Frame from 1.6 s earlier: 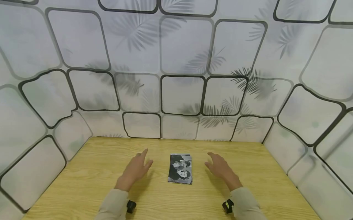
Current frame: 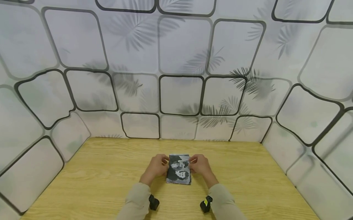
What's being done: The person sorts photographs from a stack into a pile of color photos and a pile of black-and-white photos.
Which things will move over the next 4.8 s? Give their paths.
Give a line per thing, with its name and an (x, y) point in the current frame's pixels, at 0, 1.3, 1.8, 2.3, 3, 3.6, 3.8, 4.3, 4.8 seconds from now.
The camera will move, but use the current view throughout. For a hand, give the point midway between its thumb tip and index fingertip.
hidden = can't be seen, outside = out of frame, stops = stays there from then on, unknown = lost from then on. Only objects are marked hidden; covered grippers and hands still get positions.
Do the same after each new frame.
black-and-white portrait photo with dark areas: (179, 169) (179, 167) (178, 166) (175, 166) (166, 168) (156, 168) (152, 168) (145, 167) (137, 168)
left hand: (169, 163) (172, 162) (170, 163) (166, 164) (157, 167) (148, 166) (144, 166) (136, 166) (128, 165)
right hand: (189, 164) (188, 165) (187, 163) (183, 163) (175, 165) (166, 166) (162, 166) (155, 165) (148, 166)

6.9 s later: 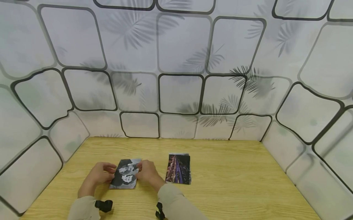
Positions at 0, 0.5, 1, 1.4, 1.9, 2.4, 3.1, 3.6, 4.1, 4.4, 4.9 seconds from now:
left hand: (115, 172) (116, 169) (134, 161) (148, 161) (158, 164) (164, 165) (166, 167) (166, 169) (168, 170) (170, 170) (170, 168)
right hand: (136, 171) (139, 169) (146, 166) (157, 164) (168, 165) (174, 165) (181, 163) (186, 164) stops

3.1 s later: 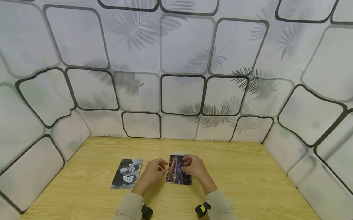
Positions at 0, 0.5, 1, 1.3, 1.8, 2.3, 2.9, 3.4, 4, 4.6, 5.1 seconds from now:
color photo of a city at night: (179, 169) (179, 169) (179, 169) (180, 168) (180, 165) (183, 164) (195, 161) (211, 161) (221, 165) (224, 166) (224, 166)
left hand: (167, 167) (167, 169) (169, 171) (171, 170) (171, 168) (174, 169) (186, 168) (203, 169) (213, 170) (216, 171) (216, 171)
right hand: (182, 164) (188, 165) (187, 165) (188, 165) (188, 164) (191, 161) (203, 158) (218, 157) (230, 162) (232, 164) (233, 164)

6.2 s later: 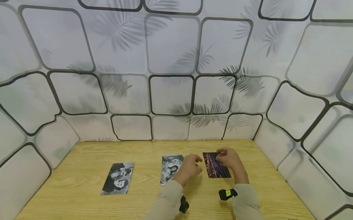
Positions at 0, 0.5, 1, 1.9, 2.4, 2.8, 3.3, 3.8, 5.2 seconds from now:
light black-and-white photo of a dark-haired person: (173, 170) (173, 170) (173, 170) (173, 170) (173, 170) (173, 170) (172, 169) (170, 168) (161, 172)
left hand: (201, 165) (194, 163) (183, 162) (169, 164) (166, 166) (165, 167) (165, 167) (162, 164) (151, 169)
right hand: (217, 154) (206, 155) (199, 156) (188, 162) (184, 166) (182, 166) (182, 167) (182, 167) (170, 170)

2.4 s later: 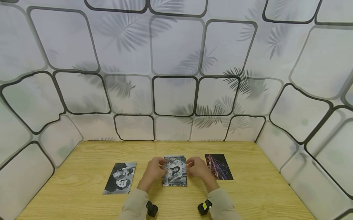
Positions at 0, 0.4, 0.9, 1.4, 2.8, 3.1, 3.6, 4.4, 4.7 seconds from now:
light black-and-white photo of a dark-haired person: (175, 171) (175, 171) (174, 170) (172, 169) (163, 173) (156, 174) (149, 172) (136, 172) (131, 173)
left hand: (168, 167) (167, 167) (167, 168) (164, 164) (154, 169) (148, 170) (141, 170) (127, 170) (122, 170)
right hand: (186, 166) (184, 167) (184, 168) (184, 168) (172, 171) (166, 172) (160, 170) (147, 170) (142, 171)

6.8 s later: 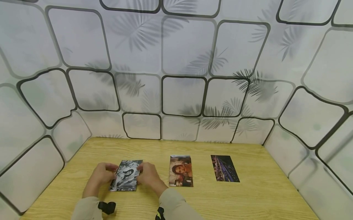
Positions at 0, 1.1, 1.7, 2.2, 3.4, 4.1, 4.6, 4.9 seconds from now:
left hand: (117, 172) (132, 163) (150, 166) (159, 168) (171, 167) (171, 168) (171, 166) (169, 164)
right hand: (137, 173) (151, 168) (165, 165) (176, 165) (190, 163) stops

